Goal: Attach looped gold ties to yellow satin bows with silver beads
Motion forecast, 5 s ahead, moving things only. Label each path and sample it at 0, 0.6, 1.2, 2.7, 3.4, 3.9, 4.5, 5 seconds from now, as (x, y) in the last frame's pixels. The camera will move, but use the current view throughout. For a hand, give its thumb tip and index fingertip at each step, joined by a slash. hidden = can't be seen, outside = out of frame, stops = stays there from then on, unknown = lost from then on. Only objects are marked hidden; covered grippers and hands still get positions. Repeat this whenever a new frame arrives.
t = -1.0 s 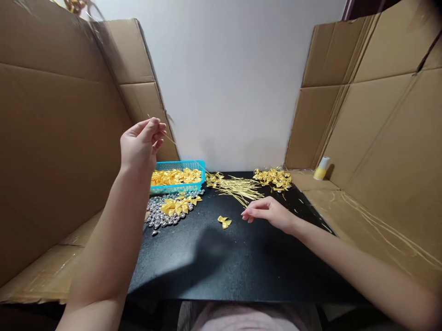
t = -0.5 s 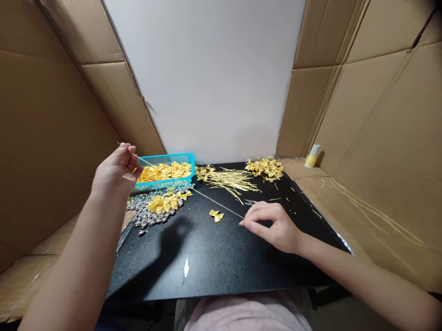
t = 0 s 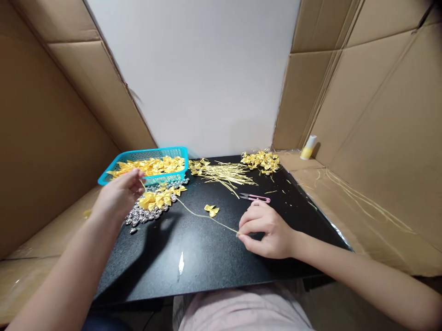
thin gold string: (190, 211) (201, 238) (197, 236) (240, 223) (251, 206) (243, 209) (256, 200) (271, 195)
left hand: (140, 170)/(140, 176) (154, 222)/(149, 225) (251, 235)/(248, 236) (243, 230)/(240, 247) (238, 225)/(234, 239) (211, 228)/(212, 222) (207, 240)/(211, 233) (208, 248)/(214, 231)
right hand: (241, 235)/(245, 243) (252, 244)/(250, 244) (247, 227)/(244, 228) (259, 202)/(262, 208) (294, 166)/(294, 169) (292, 164)/(298, 172) (298, 162)/(304, 170) (318, 160)/(326, 169)

